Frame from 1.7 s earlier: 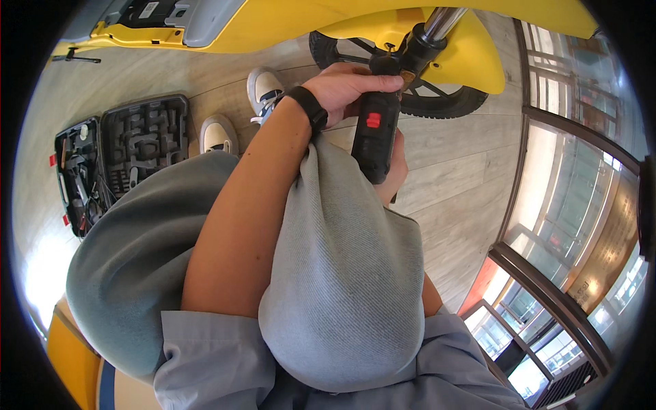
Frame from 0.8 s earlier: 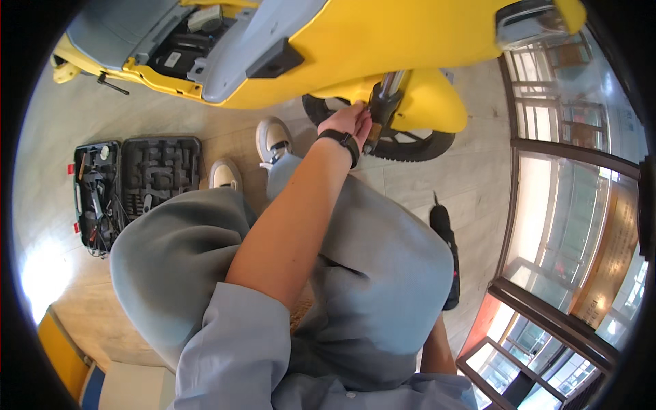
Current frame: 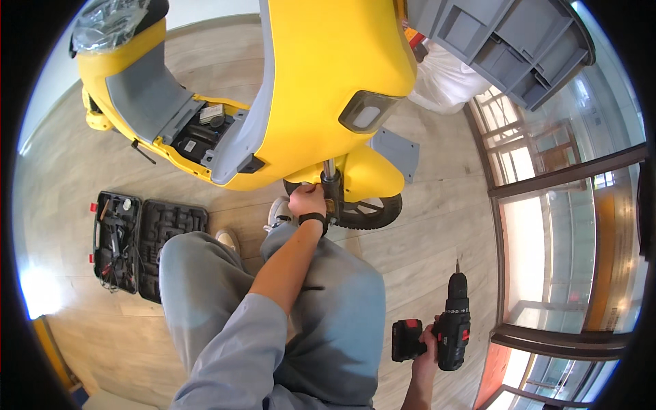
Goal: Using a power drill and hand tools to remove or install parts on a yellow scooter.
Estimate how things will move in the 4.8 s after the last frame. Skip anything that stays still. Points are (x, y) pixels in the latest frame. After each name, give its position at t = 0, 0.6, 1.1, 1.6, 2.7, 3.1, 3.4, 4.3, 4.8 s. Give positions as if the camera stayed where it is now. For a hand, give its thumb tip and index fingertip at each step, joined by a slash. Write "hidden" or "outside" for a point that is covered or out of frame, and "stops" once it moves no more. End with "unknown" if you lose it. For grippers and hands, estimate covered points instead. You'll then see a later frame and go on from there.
black and red cordless drill: (450, 332) (456, 337) (436, 313) (387, 305) (387, 297) (389, 296) (390, 296) (404, 268) (358, 245)
left hand: (316, 187)/(314, 189) (321, 187)/(319, 186) (322, 187)/(322, 185) (326, 189)/(323, 188) (323, 185)/(323, 189) (324, 183)/(321, 188) (322, 182)/(321, 187) (328, 183)/(325, 178) (325, 183)/(326, 180)
right hand: (426, 333)/(436, 318) (427, 338)/(439, 320) (417, 315)/(427, 305) (390, 301)/(402, 286) (382, 292)/(403, 278) (383, 292)/(404, 278) (384, 292)/(404, 277) (374, 294)/(382, 274) (344, 264)/(350, 253)

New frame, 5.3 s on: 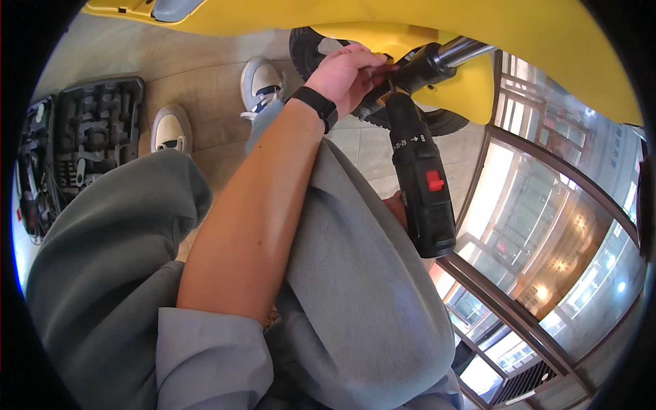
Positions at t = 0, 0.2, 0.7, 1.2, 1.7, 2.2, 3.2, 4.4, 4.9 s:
black and red cordless drill: (421, 178) (418, 181) (417, 185) (472, 247) (506, 295) (459, 305) (444, 293) (488, 342) (485, 339)
left hand: (382, 56)/(383, 52) (379, 58)/(374, 60) (379, 59)/(368, 55) (370, 57)/(372, 59) (357, 62)/(349, 60) (340, 52)/(336, 50) (361, 60)/(365, 64) (386, 68)/(393, 70) (373, 57)/(381, 59)
right hand: (393, 200)/(402, 191) (393, 205)/(400, 196) (387, 206)/(396, 201) (405, 237)/(420, 220) (487, 306)/(489, 278) (431, 311)/(447, 295) (428, 289)/(436, 277) (457, 333)/(478, 313) (460, 333)/(474, 316)

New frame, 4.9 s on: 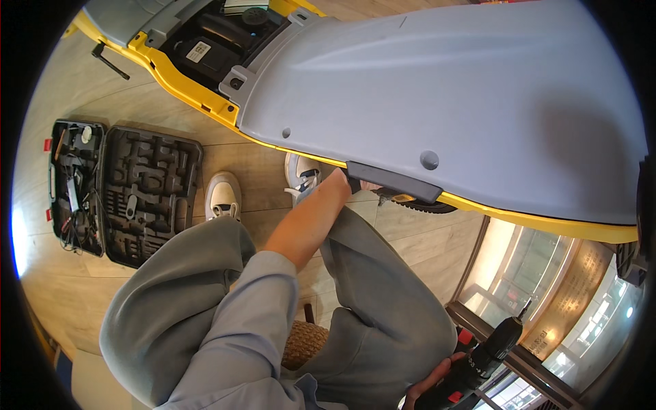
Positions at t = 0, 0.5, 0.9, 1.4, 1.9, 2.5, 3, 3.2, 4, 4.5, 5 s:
black and red cordless drill: (469, 372) (468, 371) (466, 368) (472, 363) (430, 340) (458, 300) (500, 304) (498, 310) (496, 311) (492, 317) (495, 312)
left hand: (388, 151)/(394, 153) (386, 164)/(390, 165) (368, 165)/(377, 167) (391, 163)/(392, 162) (362, 205)/(363, 207) (70, 301)/(87, 313) (168, 249)/(168, 248) (166, 246)/(166, 249) (164, 260)/(162, 257) (164, 244)/(163, 246) (167, 241)/(165, 246)
right hand: (448, 367)/(461, 355) (442, 364)/(461, 352) (442, 363)/(454, 350) (442, 347)/(460, 337) (432, 345)/(446, 329) (446, 303)/(467, 297) (481, 305)/(486, 297) (479, 310)/(482, 302) (475, 309)/(478, 302) (475, 311)/(473, 305) (476, 309)/(478, 301)

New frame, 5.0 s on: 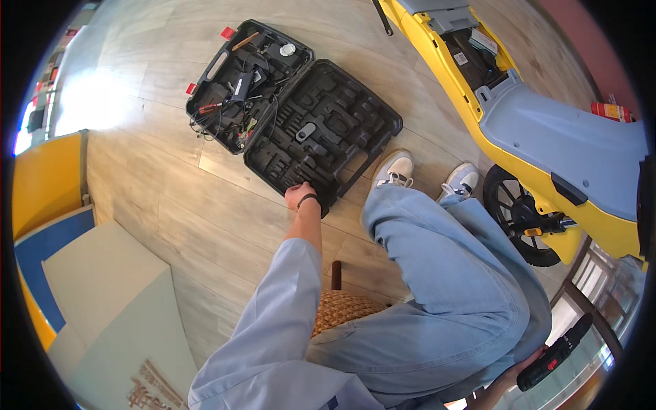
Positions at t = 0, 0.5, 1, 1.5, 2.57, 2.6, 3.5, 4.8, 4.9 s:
black and red cordless drill: (552, 358) (553, 356) (538, 343) (533, 343) (549, 353) stops
small dark screw: hidden (313, 179) (352, 248) hidden hidden hidden hidden hidden hidden
left hand: (306, 185)/(301, 188) (311, 180)/(308, 171) (331, 254)/(339, 231) (525, 234)/(522, 230) (527, 207)/(525, 200) (527, 207)/(524, 200) (526, 210)/(522, 205) (524, 188)/(526, 198) (526, 198)/(525, 201)
right hand: (541, 350)/(543, 346) (540, 350)/(544, 342) (526, 338)/(535, 334) (529, 339)/(537, 338) (539, 341)/(546, 335) stops

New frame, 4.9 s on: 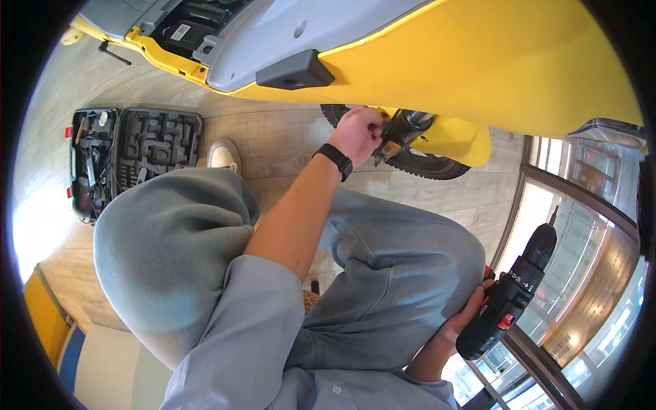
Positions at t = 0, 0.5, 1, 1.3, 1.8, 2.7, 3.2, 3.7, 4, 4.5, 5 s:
black and red cordless drill: (506, 301) (507, 299) (505, 301) (501, 300) (495, 300) (490, 305) (492, 321) (493, 326) (488, 332) (494, 333) (401, 233)
left hand: (375, 110)/(375, 114) (384, 121)/(377, 118) (384, 123)/(376, 123) (379, 120)/(374, 117) (382, 122)/(380, 120) (366, 106)/(374, 112) (375, 116)/(378, 116) (377, 114)/(383, 113) (369, 102)/(375, 98) (387, 109)/(391, 106) (386, 109)/(393, 112)
right hand: (479, 288)/(489, 277) (482, 287)/(493, 275) (479, 290)/(488, 280) (474, 288)/(481, 277) (472, 291)/(483, 280) (465, 299)/(479, 289) (467, 312)/(480, 300) (467, 314)/(482, 304) (464, 319)/(480, 309) (472, 325)/(487, 313) (409, 247)/(431, 217)

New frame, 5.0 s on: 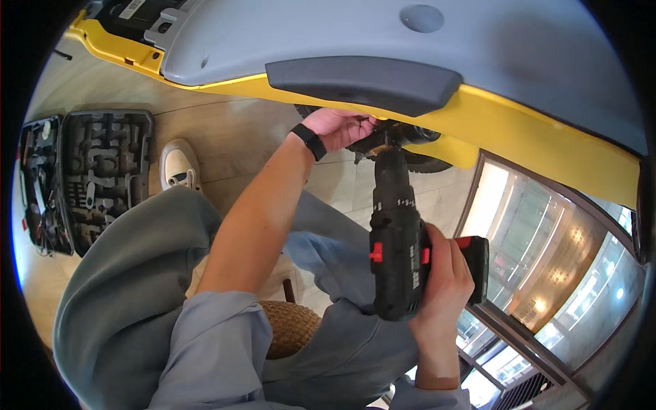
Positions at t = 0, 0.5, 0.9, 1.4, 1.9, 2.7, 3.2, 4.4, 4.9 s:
black and red cordless drill: (400, 246) (379, 220) (375, 214) (364, 210) (363, 206) (366, 207) (367, 207) (368, 209) (369, 213)
left hand: (369, 103)/(375, 106) (350, 102)/(361, 103) (355, 99)/(365, 101) (367, 120)/(364, 110) (370, 121)/(360, 115) (373, 121)/(368, 110) (370, 117)/(365, 112) (366, 115)/(370, 106) (365, 116)/(370, 108)
right hand: (408, 260)/(432, 229) (390, 239)/(407, 205) (378, 243)/(401, 213) (375, 237)/(397, 204) (383, 239)/(397, 203) (388, 240)/(399, 206) (389, 242)/(399, 208) stops

